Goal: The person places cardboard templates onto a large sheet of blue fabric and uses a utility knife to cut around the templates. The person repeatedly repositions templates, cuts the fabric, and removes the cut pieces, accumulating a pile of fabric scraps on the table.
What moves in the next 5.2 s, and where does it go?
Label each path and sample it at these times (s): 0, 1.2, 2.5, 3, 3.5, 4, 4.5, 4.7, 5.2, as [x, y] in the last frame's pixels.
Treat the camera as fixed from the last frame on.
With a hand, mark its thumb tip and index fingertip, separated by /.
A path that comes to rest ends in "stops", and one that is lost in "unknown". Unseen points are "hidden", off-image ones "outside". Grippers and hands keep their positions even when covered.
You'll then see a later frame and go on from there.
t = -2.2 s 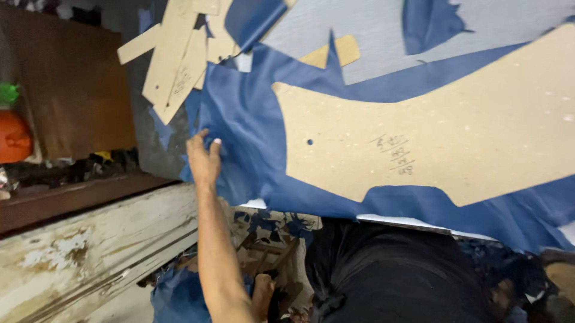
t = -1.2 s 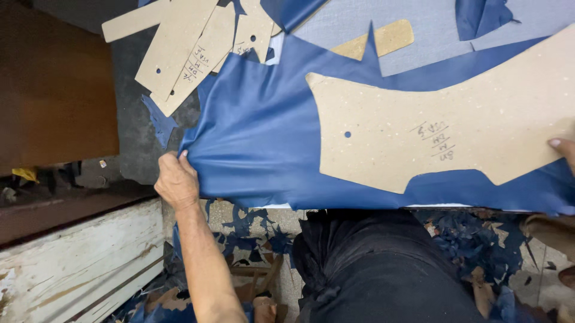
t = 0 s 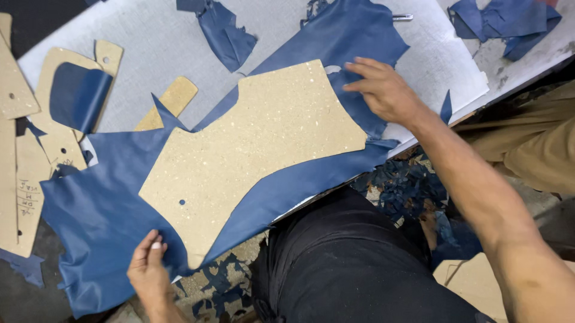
large curved cardboard template: [252, 144] [276, 141] [274, 158] [270, 151] [262, 139] [277, 132] [283, 134] [283, 132] [278, 140]
large blue fabric sheet: [279, 184] [372, 99] [371, 107] [372, 104] [365, 92] [368, 102] [365, 103] [365, 105] [367, 100]
left hand: [158, 241]/[154, 230] [234, 212]/[199, 203] [238, 209]/[194, 199] [234, 204]/[192, 194] [240, 198]/[194, 187] [301, 162]/[275, 135] [378, 143]/[356, 103] [380, 141]/[357, 102] [382, 133]/[356, 94]
right hand: [363, 87]/[348, 88] [395, 68]/[409, 45] outside [384, 4]/[397, 1] outside [425, 97]/[431, 96] [419, 120]/[432, 119] [414, 106]/[420, 110] [408, 130]/[422, 121]

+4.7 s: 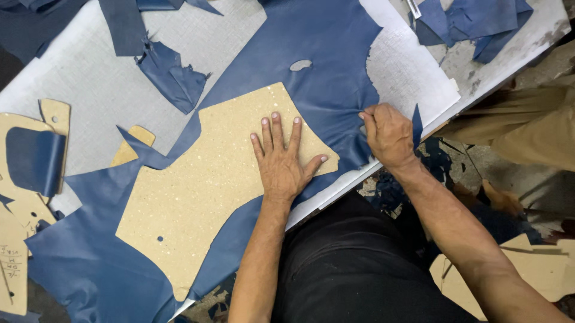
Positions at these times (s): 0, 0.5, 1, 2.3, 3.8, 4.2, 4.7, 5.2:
large curved cardboard template: [225, 166] [222, 173] [234, 136] [214, 149] [218, 156] [217, 157] [225, 148] [219, 153]
large blue fabric sheet: [319, 108] [319, 103] [271, 191] stops
left hand: [328, 156]/[297, 119] [327, 149]/[293, 112] [248, 175]/[233, 155] [178, 281]/[174, 270] [195, 274]/[183, 267] [199, 267]/[187, 262] [199, 259]/[187, 254] [197, 259]/[187, 254]
right hand: [358, 113]/[364, 116] [355, 140]/[369, 128] [341, 133]/[341, 123] [346, 133]/[345, 118] [327, 155]/[321, 141] [331, 155]/[325, 142] [331, 148]/[323, 134] [332, 149]/[324, 135]

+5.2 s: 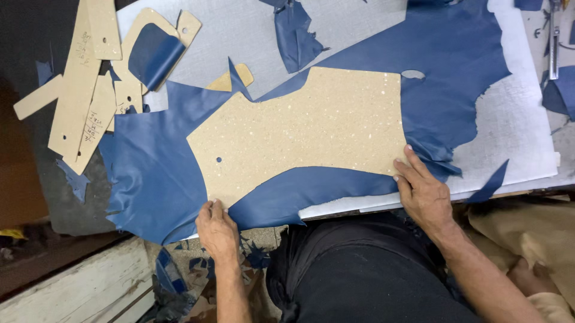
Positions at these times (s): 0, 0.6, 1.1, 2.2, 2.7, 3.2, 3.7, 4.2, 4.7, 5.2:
large curved cardboard template: [296, 130] [306, 125] [300, 125] [280, 138] [248, 146] [247, 145] [246, 143] [262, 145] [266, 149] [261, 154]
metal utility knife: [554, 49] [554, 49] [554, 49] [248, 106] [225, 34] [154, 139] [220, 85] [204, 111] [209, 117] [268, 103]
small yellow rounded template strip: [231, 78] [231, 78] [231, 78] [231, 78] [225, 15] [236, 20] stops
left hand: [221, 209]/[215, 200] [255, 190]/[227, 176] [249, 185]/[221, 172] [243, 175]/[210, 145] [237, 173]/[213, 143] [240, 172]/[216, 149] [238, 171]/[212, 135] [249, 160]/[223, 122] [249, 164]/[223, 125] [246, 169]/[217, 129]
right hand: [397, 179]/[397, 164] [405, 180]/[406, 164] [392, 171]/[393, 154] [278, 104]/[257, 83] [243, 58]/[241, 25] [194, 145]/[180, 140] [244, 77]/[230, 79] [242, 120]/[232, 111] [249, 132]/[240, 123] [290, 127]/[274, 116]

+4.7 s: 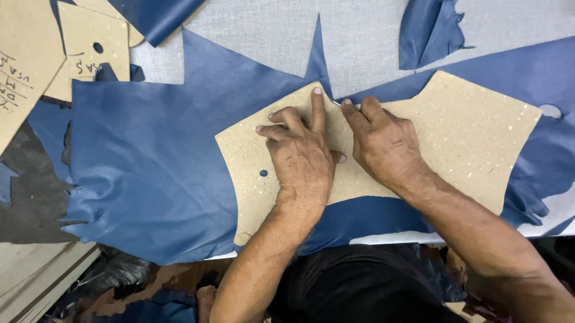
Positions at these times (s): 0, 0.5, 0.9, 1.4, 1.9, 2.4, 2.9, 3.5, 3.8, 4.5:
large curved cardboard template: [377, 153] [369, 158] [368, 157] [362, 150] [381, 154] [384, 143] [381, 147] [384, 141] [376, 144] [440, 133]
metal utility knife: [341, 104] [441, 107] [478, 50] [481, 60] outside outside outside [539, 230] [534, 235] [324, 152]
left hand: [335, 158]/[313, 96] [336, 169]/[304, 101] [338, 170]/[305, 101] [455, 156]/[444, 91] [459, 178]/[454, 106] [489, 199]/[512, 135] [482, 201]/[511, 133] [481, 199]/[516, 133] [479, 195]/[506, 133] [342, 88]/[361, 88]
right hand: [360, 124]/[348, 105] [412, 128]/[392, 106] [467, 79]/[427, 76] [466, 72]/[459, 57] [517, 120]/[506, 99] [547, 135]/[545, 125] [527, 130]/[535, 121] [493, 230]/[498, 221] [494, 232]/[498, 223] [313, 146]/[319, 133]

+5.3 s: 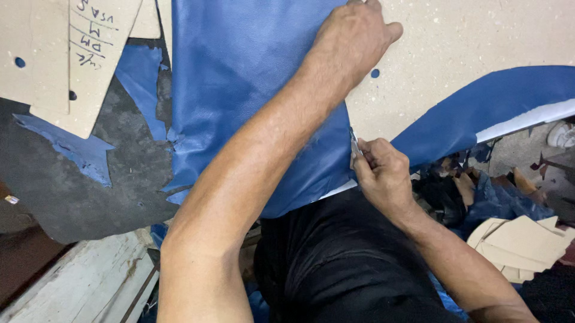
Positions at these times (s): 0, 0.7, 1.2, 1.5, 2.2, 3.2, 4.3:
large curved cardboard template: [467, 31] [448, 33] [438, 36] [427, 38] [431, 33] [483, 19] [537, 29]
metal utility knife: [357, 146] [391, 173] [361, 156] [334, 167] [360, 147] [468, 90] outside
left hand: [353, 37]/[379, 20] [346, 122]/[356, 90] [326, 122]/[356, 78] [319, 117]/[354, 75] [330, 125]/[354, 76] [414, 79]/[452, 46] [526, 86]/[542, 63]
right hand: [355, 150]/[360, 154] [399, 183]/[396, 171] [377, 163]/[365, 154] [347, 177]/[340, 165] [362, 158]/[344, 154] [439, 107]/[417, 97] outside

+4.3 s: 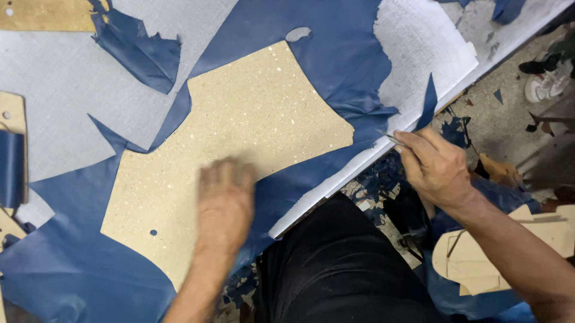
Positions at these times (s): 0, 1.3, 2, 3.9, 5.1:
large curved cardboard template: [220, 148] [227, 138] [228, 130] [524, 174] hidden
metal utility knife: [397, 141] [392, 130] [418, 77] [513, 302] [383, 172]
template-shaped blue fabric panel: hidden hidden hidden [188, 103] [254, 119]
left hand: [246, 184]/[253, 158] [360, 155]/[356, 126] [383, 127]/[354, 109] [189, 170]/[161, 159] [222, 153]/[193, 156]
right hand: [401, 143]/[398, 130] [403, 140]/[392, 126] [412, 99]/[393, 102] [500, 283]/[508, 264] [353, 184]/[336, 166]

